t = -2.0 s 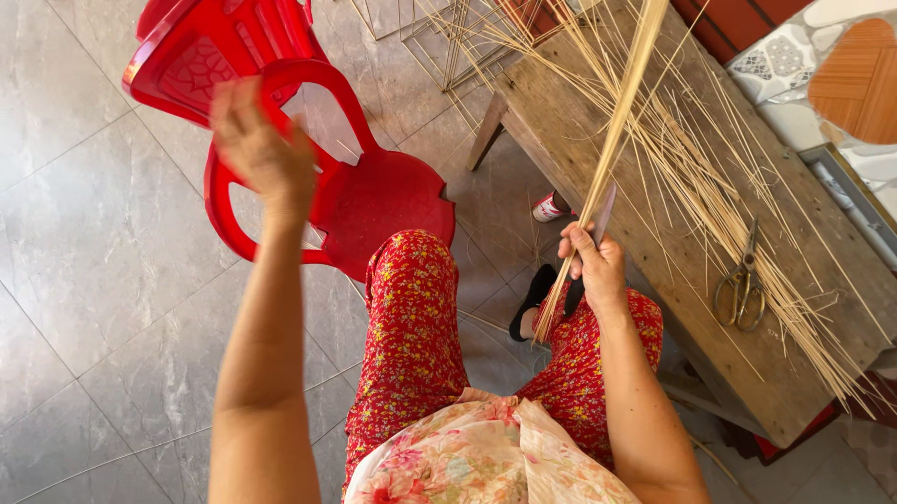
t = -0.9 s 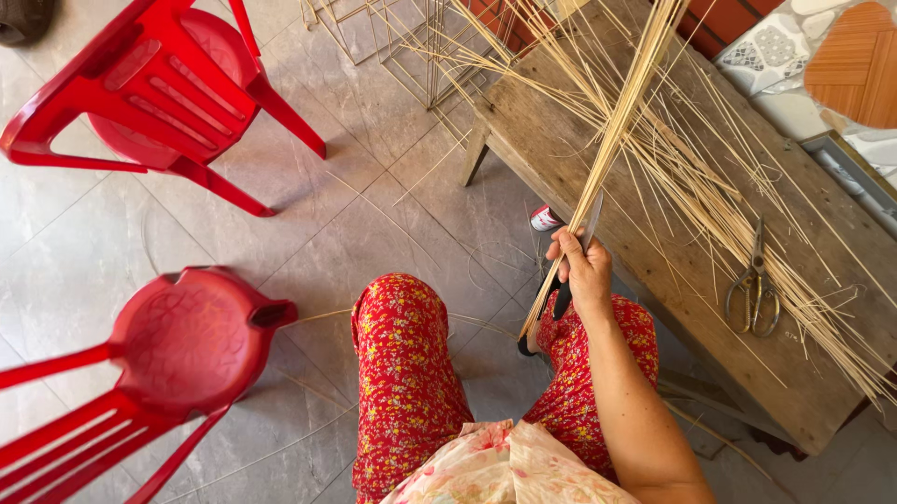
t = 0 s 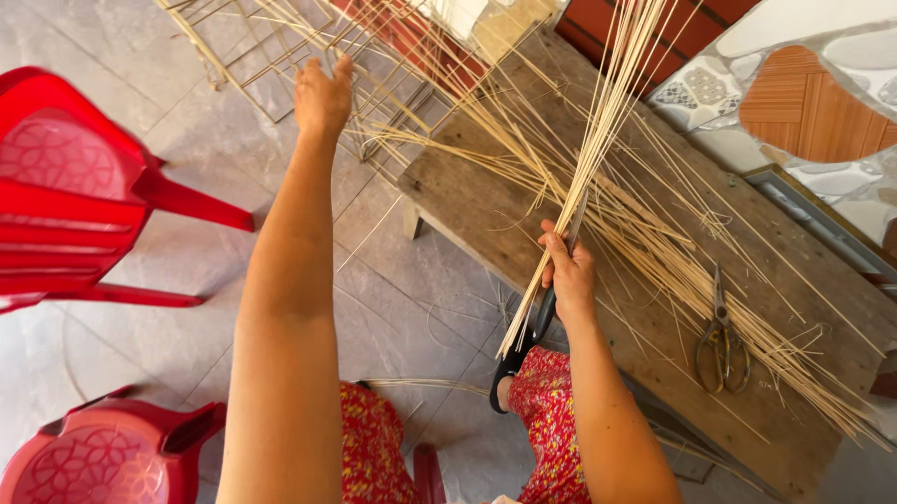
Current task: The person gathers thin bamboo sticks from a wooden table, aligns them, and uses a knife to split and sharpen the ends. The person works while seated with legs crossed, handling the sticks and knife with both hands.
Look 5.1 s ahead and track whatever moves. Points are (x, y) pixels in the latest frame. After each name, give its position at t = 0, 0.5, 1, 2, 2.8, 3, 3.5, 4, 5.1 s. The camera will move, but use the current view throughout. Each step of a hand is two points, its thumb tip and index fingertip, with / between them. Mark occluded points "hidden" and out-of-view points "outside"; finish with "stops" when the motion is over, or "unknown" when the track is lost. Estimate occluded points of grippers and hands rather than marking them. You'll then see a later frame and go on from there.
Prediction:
bundle of thin bamboo sticks: (594, 151) (617, 153) (624, 173) (630, 186) (586, 181) (559, 195) (501, 304) (536, 333) (534, 322)
black-handled knife: (565, 259) (574, 256) (582, 256) (590, 259) (575, 282) (565, 307) (544, 410) (568, 467) (565, 451)
rectangular bamboo frame: (252, 42) (251, 27) (213, 101) (112, 307) (155, 340) stops
rectangular bamboo frame: (367, 98) (367, 98) (312, 174) (243, 348) (252, 377) (252, 377) (252, 377) (260, 365) (232, 459)
left hand: (347, 61)/(314, 58) (332, 61)/(321, 61) (201, 147)/(199, 159) (60, 387)/outside (469, 273)/(461, 265) (484, 298)/(486, 289) (452, 385)/(430, 357) (387, 306)/(344, 291) (301, 371)/(287, 364)
right hand: (555, 233)/(546, 234) (568, 226)/(562, 216) (581, 224)/(579, 211) (591, 225)/(589, 212) (558, 255)/(548, 261) (547, 291)/(535, 296) (519, 400)/(510, 405) (546, 448)/(537, 448) (542, 436)/(533, 436)

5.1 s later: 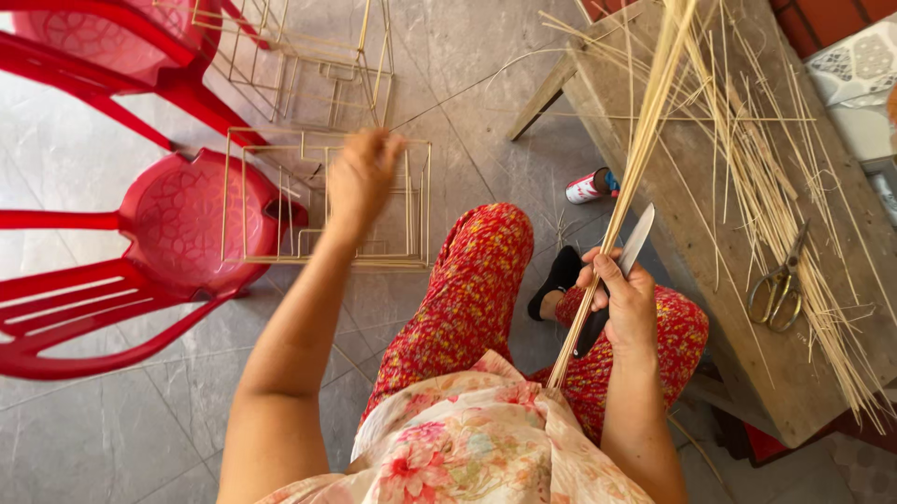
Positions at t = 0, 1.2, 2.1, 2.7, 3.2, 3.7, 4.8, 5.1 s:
bundle of thin bamboo sticks: (645, 140) (645, 66) (723, 150) (633, 217) (477, 197) (443, 192) (442, 205) (458, 195)
black-handled knife: (617, 277) (609, 224) (651, 261) (607, 324) (521, 298) (510, 292) (512, 297) (510, 301)
rectangular bamboo frame: (308, 59) outside hidden hidden hidden hidden hidden hidden
rectangular bamboo frame: (329, 199) (329, 199) (329, 199) (413, 156) (421, 153) stops
left hand: (399, 144)/(383, 141) outside (421, 211)/(370, 174) (463, 250)/(479, 215) (464, 232)/(469, 218) (465, 242)/(478, 239) (466, 253)/(474, 248) (477, 240)/(489, 241)
right hand: (602, 257)/(589, 260) (591, 209)/(579, 211) (644, 240)/(633, 239) (592, 300)/(581, 299) (493, 280)/(490, 284) (484, 279)/(486, 282) (486, 283)/(486, 281) (489, 285)/(484, 282)

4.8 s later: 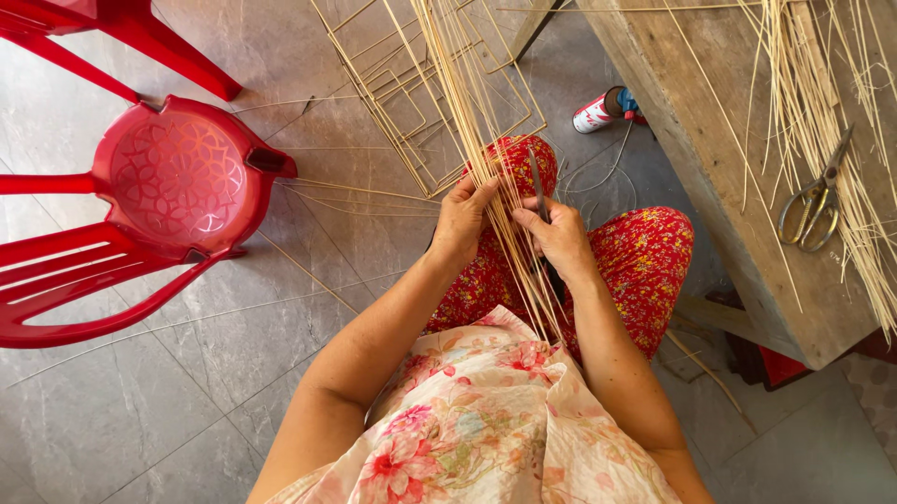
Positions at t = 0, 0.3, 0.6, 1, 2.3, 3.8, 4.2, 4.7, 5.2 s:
bundle of thin bamboo sticks: (465, 126) (484, 109) (497, 45) (467, 98) (560, 152) (576, 157) (581, 161) stops
black-handled knife: (547, 224) (545, 227) (621, 225) (597, 242) (681, 190) (823, 226) (713, 174) (701, 173) (702, 173)
left hand: (494, 179)/(501, 175) (508, 159)/(521, 160) (507, 77)/(528, 71) (423, 147)/(426, 161) (458, 212)/(462, 217) (469, 214)/(471, 222) (472, 220)/(478, 223) stops
right hand: (517, 211)/(517, 210) (522, 211)/(516, 209) (603, 205)/(589, 201) (577, 225)/(564, 220) (675, 157)/(668, 136) (815, 182)/(847, 173) (698, 140)/(694, 122) (685, 133)/(680, 126) (689, 133)/(673, 138)

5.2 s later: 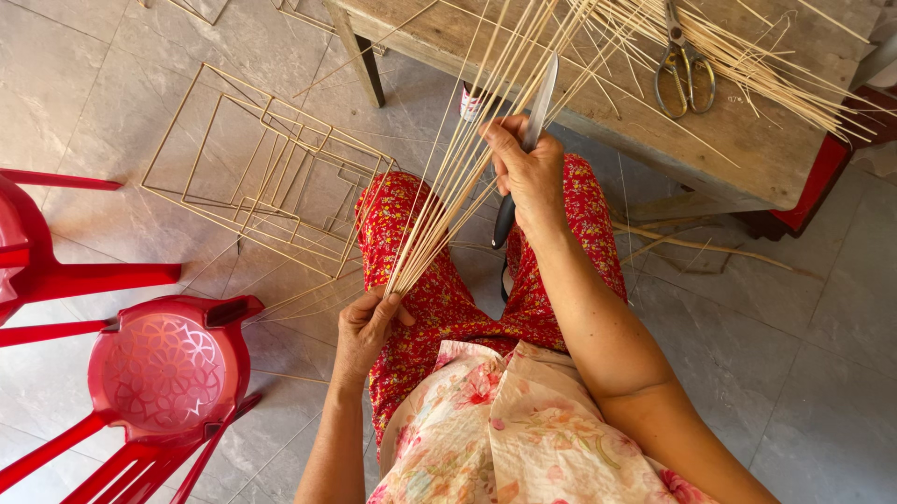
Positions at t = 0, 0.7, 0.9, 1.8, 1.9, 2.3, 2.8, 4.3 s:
bundle of thin bamboo sticks: (455, 182) (457, 178) (461, 180) (301, 180) (295, 187) (282, 218) stops
black-handled knife: (527, 151) (529, 147) (539, 145) (746, 183) (744, 182) (704, 174) (695, 175) (556, 302)
single thin bamboo stick: hidden hidden hidden (588, 168) (587, 165) (540, 182) (494, 186) (487, 259)
left hand: (394, 296)/(406, 294) (393, 298)/(406, 293) (389, 298)/(400, 293) (273, 252)/(258, 233) (268, 254)/(249, 237) (294, 235)/(302, 211) (210, 282)/(205, 251) (499, 256)/(492, 209)
right hand: (490, 131)/(485, 140) (503, 129)/(490, 127) (510, 120)/(502, 128) (776, 138)/(760, 140) (777, 138)/(761, 140) (710, 132)/(703, 137) (698, 133)/(692, 131) (576, 280)/(545, 201)

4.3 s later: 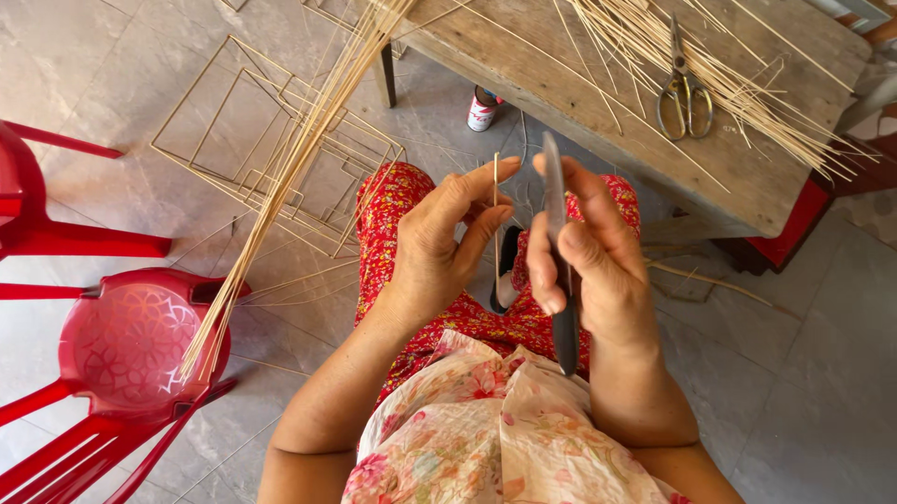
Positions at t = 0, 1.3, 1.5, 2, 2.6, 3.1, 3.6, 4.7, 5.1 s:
black-handled knife: (559, 252) (527, 257) (528, 257) (527, 257) (526, 255) (522, 252) (520, 246) (495, 278) (502, 252)
single thin bamboo stick: (496, 210) (498, 200) (497, 199) (497, 200) (498, 198) (496, 194) (495, 197) (448, 243) (437, 234)
left hand: (507, 212)/(507, 158) (502, 224)/(502, 169) (503, 221)/(497, 169) (503, 220)/(501, 168) (498, 218)/(505, 166) (492, 204)/(498, 164) (494, 196)/(493, 163) (445, 273)/(439, 252) (173, 453)/(213, 384)
right hand: (581, 227)/(557, 157) (533, 232)/(514, 179) (535, 234)/(515, 179) (534, 234)/(514, 180) (531, 231)/(513, 180) (520, 224)/(506, 176) (523, 212)/(508, 175) (479, 263)/(464, 227) (472, 254)/(471, 212)

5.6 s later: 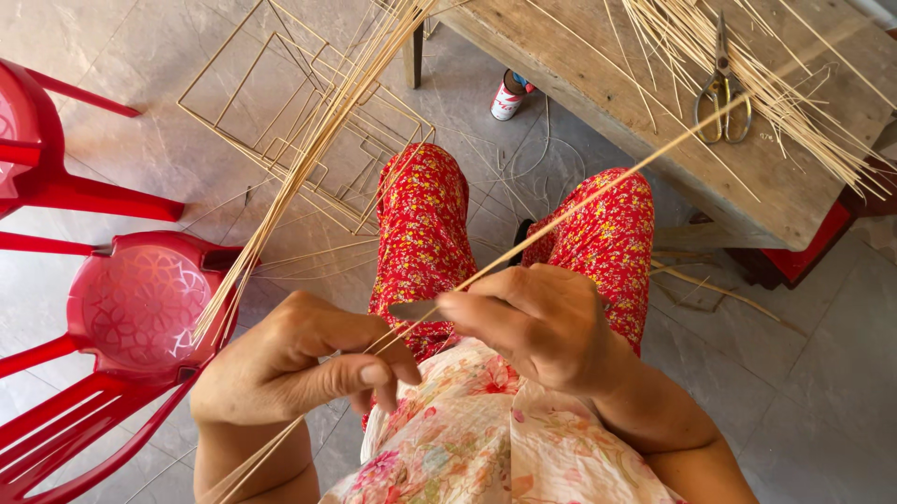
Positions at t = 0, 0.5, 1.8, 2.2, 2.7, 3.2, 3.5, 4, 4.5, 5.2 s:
black-handled knife: (484, 315) (520, 274) (568, 235) (609, 205) (575, 221) (608, 206) (622, 200) (577, 216) (592, 210) (634, 194)
single thin bamboo stick: (491, 269) (496, 229) (546, 198) (550, 216) (527, 226) (532, 252) (510, 276) (514, 248) (534, 228) (505, 273)
left hand: (383, 377)/(405, 380) (470, 293)/(484, 325) (508, 245)/(519, 268) (478, 298)/(485, 316) (499, 253)/(518, 256) (502, 274)/(518, 293) (482, 294)/(497, 313) (502, 245)/(523, 249) (519, 232)/(529, 256) (489, 279)/(497, 299)
right hand: (464, 323)/(464, 295) (497, 278)/(496, 219) (544, 224)/(559, 181) (591, 186)/(614, 144) (554, 206)/(572, 164) (591, 183)/(615, 143) (603, 174)/(630, 134) (553, 201)/(571, 158) (563, 192)/(597, 140) (617, 166)/(652, 123)

